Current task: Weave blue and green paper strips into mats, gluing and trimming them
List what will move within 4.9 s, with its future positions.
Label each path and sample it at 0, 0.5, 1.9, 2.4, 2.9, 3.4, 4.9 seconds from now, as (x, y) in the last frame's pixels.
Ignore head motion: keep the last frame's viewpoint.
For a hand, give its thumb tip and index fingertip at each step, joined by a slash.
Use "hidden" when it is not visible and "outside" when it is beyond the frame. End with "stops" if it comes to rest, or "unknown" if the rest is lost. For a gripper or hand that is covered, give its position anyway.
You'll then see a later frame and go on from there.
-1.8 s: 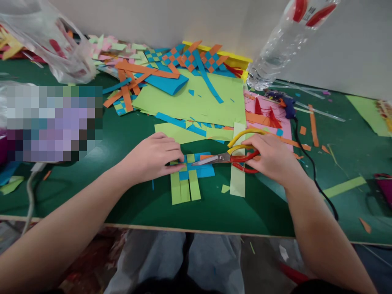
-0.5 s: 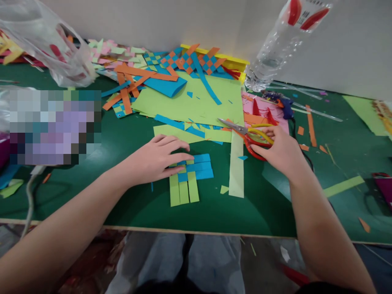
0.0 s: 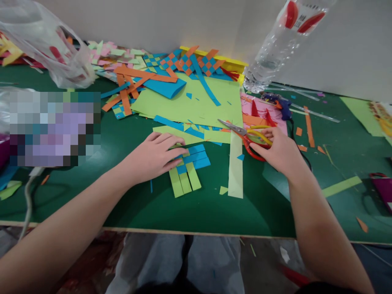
blue hot glue gun: (279, 105) (279, 105) (290, 100) (274, 106) (272, 113) (261, 116) (221, 137)
blue and green woven paper mat: (186, 166) (184, 162) (185, 160) (192, 160) (193, 161) (186, 163) (183, 163)
left hand: (180, 159)/(186, 154) (179, 154)/(184, 145) (175, 151)/(181, 149) (195, 178)/(189, 174) (197, 183)/(192, 179) (184, 159)/(189, 151) (175, 145)/(178, 133)
right hand: (250, 145)/(260, 134) (251, 146)/(260, 137) (297, 106)/(303, 107) (261, 121)/(280, 115) (260, 130)/(281, 121) (255, 134)/(273, 120) (231, 153)/(234, 135)

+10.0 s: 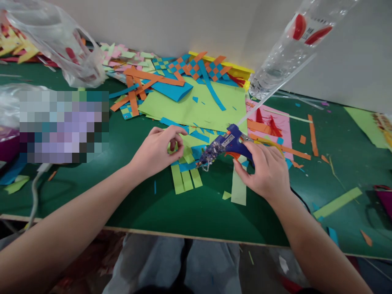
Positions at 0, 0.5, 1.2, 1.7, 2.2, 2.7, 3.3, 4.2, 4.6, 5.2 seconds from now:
blue hot glue gun: (226, 143) (224, 142) (222, 143) (223, 143) (223, 145) (224, 146) (224, 147) (230, 144) (264, 124) (288, 115)
left hand: (179, 147)/(185, 137) (179, 147)/(186, 137) (180, 148)/(186, 137) (180, 147)/(186, 137) (180, 147)/(186, 138) (180, 147)/(186, 137) (181, 147)/(186, 138) (180, 148)/(187, 138) (183, 144)/(189, 139) (185, 149)/(186, 150)
right hand: (236, 160)/(242, 142) (235, 159)/(241, 143) (235, 159)/(239, 143) (236, 159)/(240, 144) (234, 161)/(240, 145) (236, 161)/(241, 144) (232, 165)/(240, 146) (238, 160)/(247, 142) (262, 145)/(279, 126) (285, 126)/(298, 123)

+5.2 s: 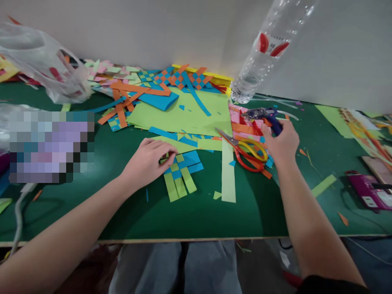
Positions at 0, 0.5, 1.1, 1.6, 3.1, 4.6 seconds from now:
scissors with red and yellow handles: (240, 145) (240, 145) (240, 145) (239, 144) (220, 163) (223, 164)
blue hot glue gun: (265, 116) (272, 109) (265, 111) (263, 114) stops
left hand: (173, 154)/(175, 156) (174, 156)/(176, 157) (174, 155)/(176, 157) (173, 155)/(172, 155) (180, 161)/(180, 159) (180, 173)/(182, 162)
right hand: (264, 126)/(274, 122) (267, 113)/(281, 114) (263, 115)/(268, 112) (243, 154)/(249, 148) (224, 159)/(227, 154) (225, 161)/(230, 156)

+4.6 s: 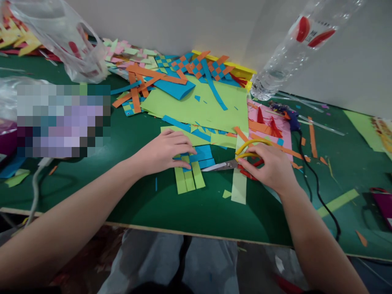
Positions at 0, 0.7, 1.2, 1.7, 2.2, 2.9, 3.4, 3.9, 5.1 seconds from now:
left hand: (192, 167)/(194, 155) (191, 168)/(192, 157) (192, 168)/(191, 157) (191, 168)/(191, 158) (191, 168)/(191, 159) (190, 167)/(191, 159) (190, 166)/(191, 159) (191, 154)/(190, 149) (189, 151)/(187, 153)
right hand: (239, 160)/(246, 156) (244, 153)/(250, 152) (234, 156)/(241, 155) (235, 157)/(239, 156) (235, 159)/(239, 158) (238, 157)/(243, 156) (237, 160)/(243, 159) (242, 155)/(248, 154) (234, 161)/(236, 156)

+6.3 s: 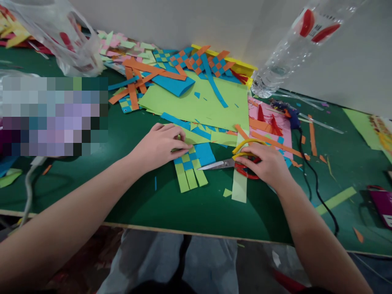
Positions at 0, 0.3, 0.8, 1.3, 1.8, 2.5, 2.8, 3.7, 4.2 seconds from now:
scissors with red and yellow handles: (235, 163) (236, 169) (235, 167) (236, 163) (243, 155) (249, 147) stops
left hand: (188, 149)/(188, 150) (188, 150)/(189, 150) (188, 149)/(188, 150) (188, 149)/(189, 150) (188, 149)/(190, 148) (177, 193)/(175, 183) (178, 188)/(181, 186) (172, 176)/(190, 177) (178, 162)/(175, 149)
right hand: (236, 159)/(239, 156) (237, 164)/(239, 160) (237, 163)/(240, 159) (238, 159)/(240, 156) (246, 152)/(250, 149) (253, 147)/(260, 152) (253, 147)/(262, 151) (255, 150)/(251, 148) (183, 215)/(179, 193)

